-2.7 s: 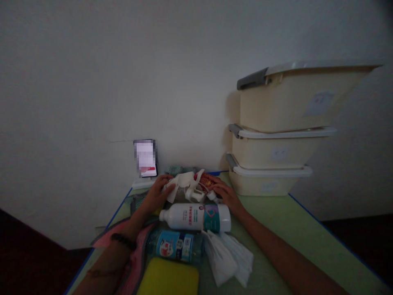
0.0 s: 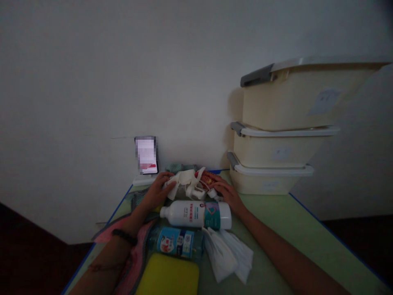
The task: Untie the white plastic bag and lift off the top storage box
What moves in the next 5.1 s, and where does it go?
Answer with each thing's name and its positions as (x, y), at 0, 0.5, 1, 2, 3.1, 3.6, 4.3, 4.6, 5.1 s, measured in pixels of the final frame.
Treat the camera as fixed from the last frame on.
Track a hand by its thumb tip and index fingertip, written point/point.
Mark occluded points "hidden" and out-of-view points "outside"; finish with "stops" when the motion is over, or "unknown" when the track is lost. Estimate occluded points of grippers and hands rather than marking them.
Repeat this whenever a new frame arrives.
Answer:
cream rubber glove: (185, 179) (185, 179) (185, 179) (185, 179) (171, 172) (178, 184) (179, 200) stops
white spray nozzle with tube: (212, 193) (212, 193) (212, 193) (212, 193) (212, 189) (214, 183) (210, 189) stops
left hand: (175, 182)/(174, 186) (175, 182)/(174, 186) (175, 182)/(174, 186) (176, 182)/(174, 186) (155, 156)/(153, 155) (171, 167)/(170, 168) (184, 185)/(189, 178) (186, 187)/(189, 185) (185, 188)/(186, 189)
right hand: (214, 185)/(209, 188) (214, 186)/(209, 189) (214, 186)/(209, 189) (214, 185)/(208, 189) (213, 196)/(213, 192) (212, 188)/(215, 182) (208, 195)/(211, 188) stops

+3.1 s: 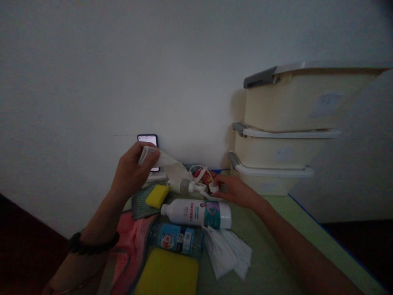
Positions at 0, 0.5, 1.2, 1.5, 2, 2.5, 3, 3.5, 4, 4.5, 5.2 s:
cream rubber glove: (174, 170) (180, 181) (180, 197) (180, 198) (181, 199) (180, 200) (177, 182) (180, 182) stops
white spray nozzle with tube: (213, 188) (215, 182) (211, 187) (211, 188) (211, 189) (212, 185) (214, 180) (211, 180) hidden hidden hidden
white disposable glove: (220, 255) (220, 255) (220, 255) (220, 255) (220, 255) (220, 255) (220, 255) (223, 258) (189, 195) (185, 235) (189, 220)
white disposable glove: (240, 253) (240, 253) (240, 253) (240, 253) (240, 253) (240, 253) (240, 253) (240, 253) (240, 253) (234, 259) (217, 190)
left hand: (159, 153)/(156, 152) (173, 165)/(172, 166) (186, 182)/(191, 176) (187, 184)/(190, 183) (186, 185)/(188, 187) (187, 188)/(186, 192) (188, 214)/(197, 194) (220, 259)/(231, 243) (184, 181)/(186, 177) (182, 213)/(180, 221) (187, 208)/(191, 200)
right hand: (213, 195)/(214, 190) (213, 186)/(216, 181) (209, 193)/(212, 186) (209, 194)/(211, 186) (209, 194)/(211, 187) (210, 189)/(214, 183) (216, 173)/(223, 179) (216, 172)/(224, 180) (208, 179)/(206, 183) (227, 247)/(225, 240) (208, 177)/(218, 178)

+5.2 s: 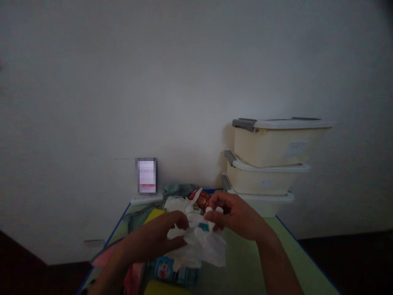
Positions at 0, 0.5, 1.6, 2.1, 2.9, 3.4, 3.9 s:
white disposable glove: (186, 254) (198, 235) stops
white disposable glove: (210, 240) (197, 200) (188, 189) (187, 199) (187, 216) (196, 241) (204, 276)
left hand: (185, 242)/(188, 232) (197, 224)/(197, 208) unknown
right hand: (203, 217)/(211, 214) (202, 198)/(204, 198) (195, 195)/(201, 181) (200, 190)/(198, 193) (204, 212)/(201, 217) (213, 253)/(211, 261) (220, 293)/outside

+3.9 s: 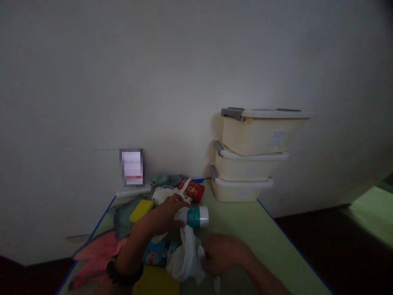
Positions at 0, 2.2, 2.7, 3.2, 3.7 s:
white disposable glove: (192, 256) (188, 239) stops
cream storage box with white lid: (260, 131) (235, 129) (170, 178) (173, 185) (178, 194)
left hand: (183, 226)/(192, 208) (159, 105)/(186, 92) unknown
right hand: (206, 268)/(208, 274) (360, 116)/(296, 103) (237, 167)/(218, 159) (214, 165)/(210, 160) (206, 178)/(209, 165)

